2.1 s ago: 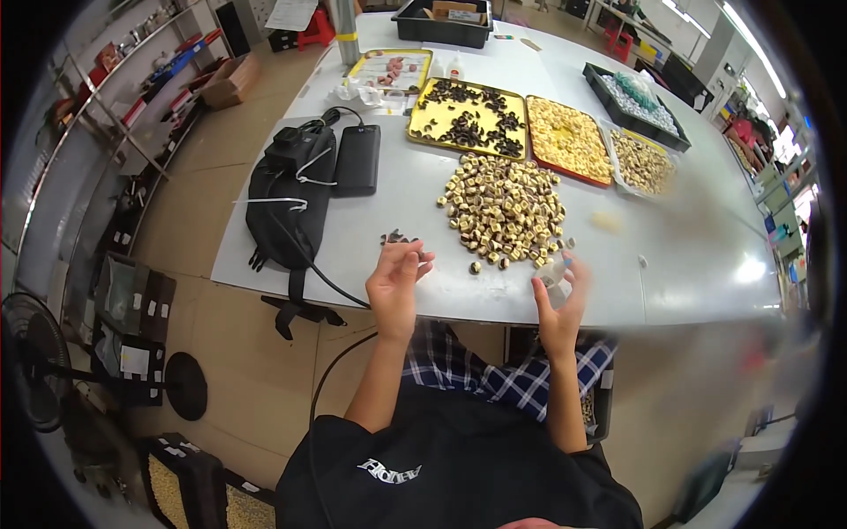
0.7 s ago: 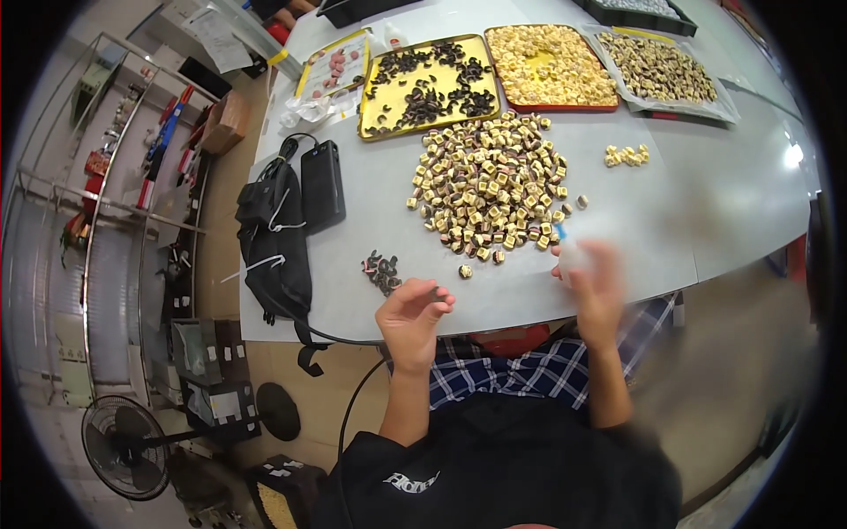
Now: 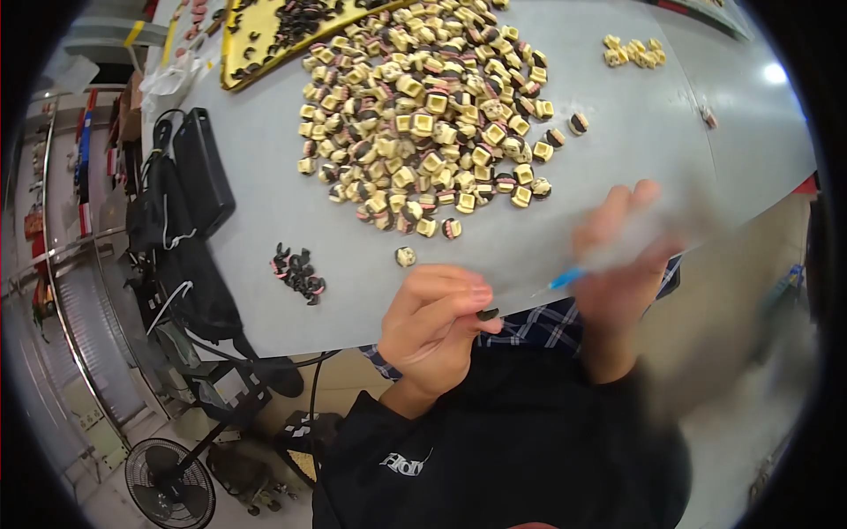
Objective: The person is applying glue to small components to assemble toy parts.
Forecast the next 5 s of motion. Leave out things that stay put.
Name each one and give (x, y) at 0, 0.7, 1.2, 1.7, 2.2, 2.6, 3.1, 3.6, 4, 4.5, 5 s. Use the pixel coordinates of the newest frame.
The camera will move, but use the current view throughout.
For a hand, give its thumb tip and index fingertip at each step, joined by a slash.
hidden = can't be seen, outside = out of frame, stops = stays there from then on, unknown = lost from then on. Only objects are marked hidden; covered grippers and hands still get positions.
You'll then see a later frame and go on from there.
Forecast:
glue bottle with blue nozzle: (631, 243) (609, 248) (608, 250) (613, 247) (610, 249) (615, 245) (633, 206) (625, 204) stops
black toy hair piece: (487, 315) (506, 318) (507, 318) (508, 322) (513, 320) (500, 315) (479, 306) (483, 301) (493, 303) (494, 317) (507, 329)
left hand: (502, 310)/(488, 294) (517, 326)/(509, 298) (520, 329)/(509, 301) (520, 329)/(509, 303) (523, 333)/(509, 303) (514, 334)/(496, 296) (501, 328)/(481, 286) (501, 317)/(484, 284) (506, 316)/(492, 286) (508, 328)/(491, 293) (512, 344)/(502, 312)
right hand: (688, 240)/(634, 193) (665, 244)/(608, 214) (667, 245)/(609, 215) (675, 245)/(617, 193) (675, 249)/(614, 195) (671, 239)/(620, 182) (617, 223)/(664, 192) (668, 121)/(673, 103) (628, 69)/(611, 48) (705, 251)/(728, 233) (533, 324)/(537, 268)

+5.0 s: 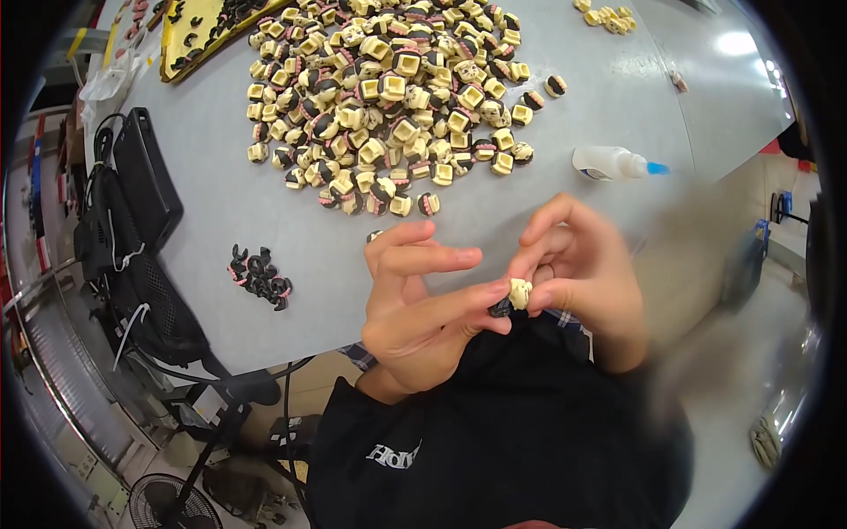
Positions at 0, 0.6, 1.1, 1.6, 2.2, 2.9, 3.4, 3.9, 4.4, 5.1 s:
glue bottle with blue nozzle: (610, 164) (610, 164) (610, 164) (610, 164) (610, 164) (610, 164) (610, 164) (610, 193) (591, 199) (630, 182)
black toy hair piece: (500, 307) (508, 305) (525, 297) (519, 289) (496, 239) (464, 176) stops
cream toy head: (520, 294) (519, 303) (531, 302) (522, 285) (463, 177) (466, 185) stops
black toy hair piece: hidden hidden hidden hidden hidden (284, 291) (362, 312) (442, 309) (471, 293) (481, 299)
left hand: (509, 323)/(497, 289) (516, 314)/(510, 286) (514, 329)/(502, 303) (515, 318)/(496, 285) (305, 306)/(285, 298) (292, 299)/(279, 303) (381, 305)/(350, 322) (473, 318)/(427, 303) (493, 314)/(458, 291) (498, 315)/(456, 258)
right hand: (531, 299)/(526, 237) (529, 306)/(510, 238) (535, 310)/(523, 236) (532, 284)/(510, 225) (476, 185)/(482, 172) (582, 231)/(606, 219) (612, 167)/(645, 130) (599, 225)/(608, 145) (605, 226)/(581, 161) (678, 193)/(634, 143)

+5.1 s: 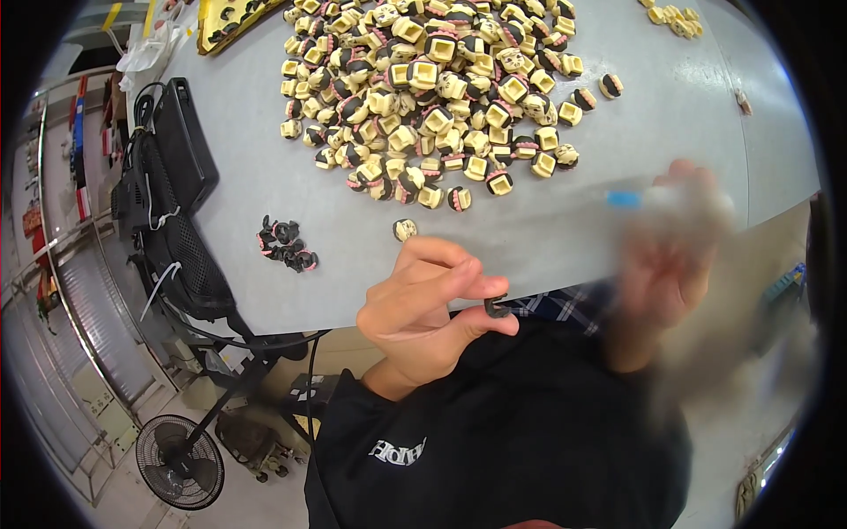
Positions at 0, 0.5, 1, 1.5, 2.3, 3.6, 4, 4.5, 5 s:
glue bottle with blue nozzle: (678, 206) (639, 242) (631, 246) (629, 245) (631, 241) (675, 126) stops
black toy hair piece: (496, 307) (512, 304) (516, 305) (513, 306) (516, 301) hidden (494, 286) (497, 309) (508, 316)
cream toy head: hidden hidden hidden hidden hidden hidden (693, 29) (557, 324) (523, 318)
left hand: (513, 324)/(474, 263) (522, 308)/(500, 269) (527, 313)/(503, 272) (528, 316)/(504, 274) (531, 327)/(502, 271) unknown
right hand: (725, 232)/(689, 163) (708, 235)/(635, 185) (690, 243)/(627, 196) (693, 242)/(629, 195) (683, 241)/(637, 180) (727, 114)/(744, 71) (698, 45)/(703, 35) (561, 332)/(554, 314) (535, 329)/(555, 263)

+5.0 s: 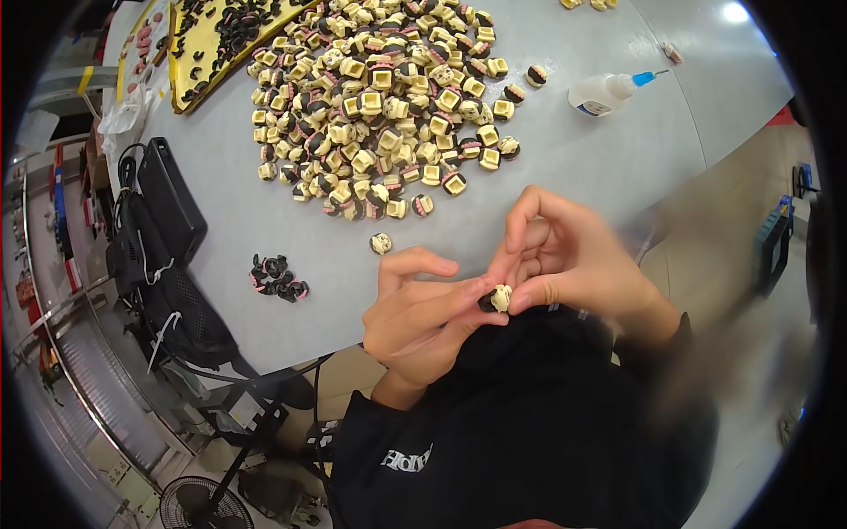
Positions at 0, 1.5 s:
black toy hair piece: (488, 300) (507, 306)
left hand: (504, 313)/(481, 281) (507, 305)/(503, 283)
right hand: (515, 305)/(520, 242) (523, 312)/(507, 221)

